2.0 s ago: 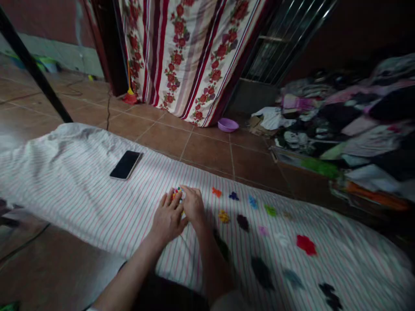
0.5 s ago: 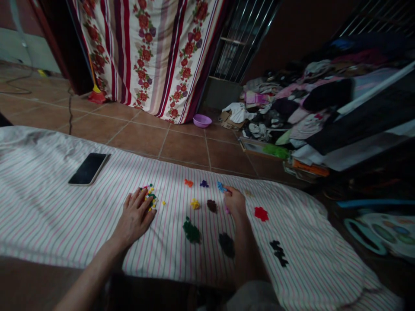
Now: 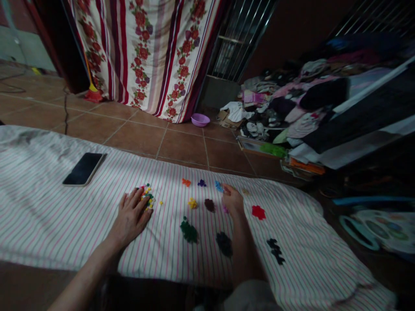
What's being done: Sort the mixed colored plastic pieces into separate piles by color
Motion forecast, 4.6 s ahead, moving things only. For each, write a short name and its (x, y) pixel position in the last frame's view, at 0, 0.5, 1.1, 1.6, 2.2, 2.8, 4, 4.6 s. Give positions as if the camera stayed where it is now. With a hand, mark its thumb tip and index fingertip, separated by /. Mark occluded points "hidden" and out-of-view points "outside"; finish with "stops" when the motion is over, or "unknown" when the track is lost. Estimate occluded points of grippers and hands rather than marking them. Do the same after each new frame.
yellow plastic piece: (161, 203) (161, 203) (161, 203) (162, 201) (170, 197) (189, 200) hidden hidden
yellow plastic piece: hidden hidden hidden hidden hidden hidden (150, 198) (163, 195)
left hand: (148, 210)/(149, 199) (148, 210)/(149, 199) (148, 210)/(148, 194) (141, 210)/(142, 195) (140, 217)/(138, 197) stops

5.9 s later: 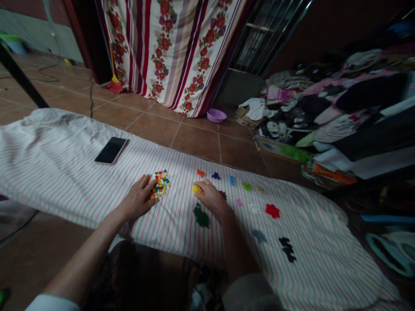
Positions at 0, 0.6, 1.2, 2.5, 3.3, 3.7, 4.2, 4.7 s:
yellow plastic piece: hidden hidden hidden (168, 184) (200, 187) hidden hidden hidden
left hand: (157, 198)/(156, 181) (156, 199)/(156, 181) (155, 200)/(156, 182) (155, 200)/(155, 183) (175, 198)/(178, 194) (162, 189)/(165, 188) (150, 192)/(151, 191) (147, 196)/(144, 197)
right hand: (198, 194)/(193, 187) (197, 189)/(194, 183) (164, 191)/(161, 190) (171, 186)/(166, 185) (203, 191)/(198, 188) (206, 192)/(200, 187) (187, 190)/(181, 190) (168, 193)/(163, 192)

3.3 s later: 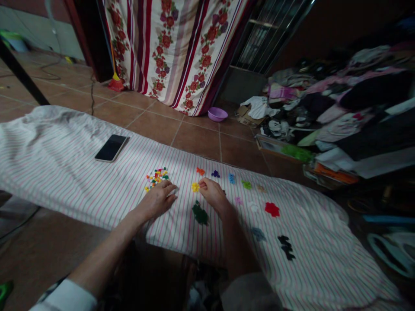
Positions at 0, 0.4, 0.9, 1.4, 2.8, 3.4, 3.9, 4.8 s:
yellow plastic piece: hidden hidden hidden (164, 189) (191, 183) (193, 185) hidden hidden
white plastic piece: hidden hidden hidden hidden hidden hidden (161, 190) (179, 189)
left hand: (174, 195)/(178, 191) (161, 187)/(164, 185) (149, 189)/(150, 188) (146, 193)/(144, 194) stops
right hand: (203, 189)/(198, 186) (205, 189)/(200, 185) (186, 188)/(180, 188) (167, 190)/(162, 190) (191, 186)/(187, 183) (189, 186)/(185, 183) (167, 193)/(161, 189) (185, 192)/(176, 191)

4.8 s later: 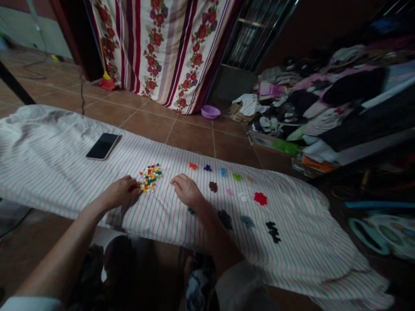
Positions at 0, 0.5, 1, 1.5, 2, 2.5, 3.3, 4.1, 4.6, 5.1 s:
white plastic piece: (172, 183) (227, 180) (234, 186) (241, 191) hidden hidden hidden hidden hidden hidden
white plastic piece: hidden hidden hidden hidden hidden hidden (153, 187) (223, 177) (244, 191) (244, 192)
right hand: (178, 185)/(170, 185) (231, 182)/(224, 182) unknown

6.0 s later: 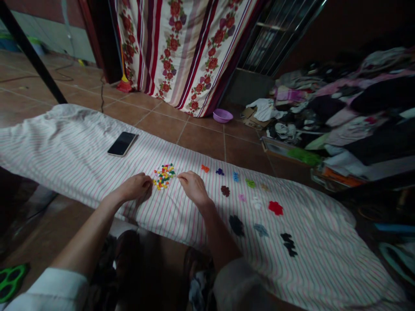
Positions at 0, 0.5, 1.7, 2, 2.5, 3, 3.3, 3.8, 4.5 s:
orange plastic piece: hidden (167, 178) (203, 167) (208, 167) (209, 168) (208, 168) hidden hidden hidden
left hand: (148, 183)/(151, 187) (148, 183)/(151, 187) (148, 183)/(150, 189) (148, 183)/(151, 188) (144, 175)/(145, 174) (145, 177)/(140, 169) stops
right hand: (182, 178)/(177, 179) (170, 181)/(165, 183) (206, 169)/(201, 167) (211, 166)/(206, 164) (210, 168)/(204, 165) (210, 169)/(203, 165) (208, 169)/(202, 165) (163, 187)/(159, 188) (163, 183)/(159, 184)

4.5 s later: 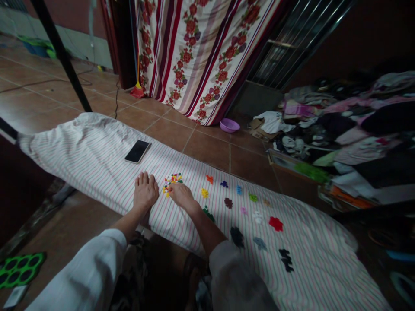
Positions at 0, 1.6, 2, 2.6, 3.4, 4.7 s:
orange plastic piece: (169, 187) (209, 178) (211, 179) hidden hidden hidden
orange plastic piece: hidden hidden hidden hidden (166, 184) (212, 181)
right hand: (172, 191)/(168, 192) (211, 176)/(208, 176) (215, 177)/(211, 174) (172, 190)/(167, 189) (168, 189)/(164, 190) (214, 182)/(211, 179)

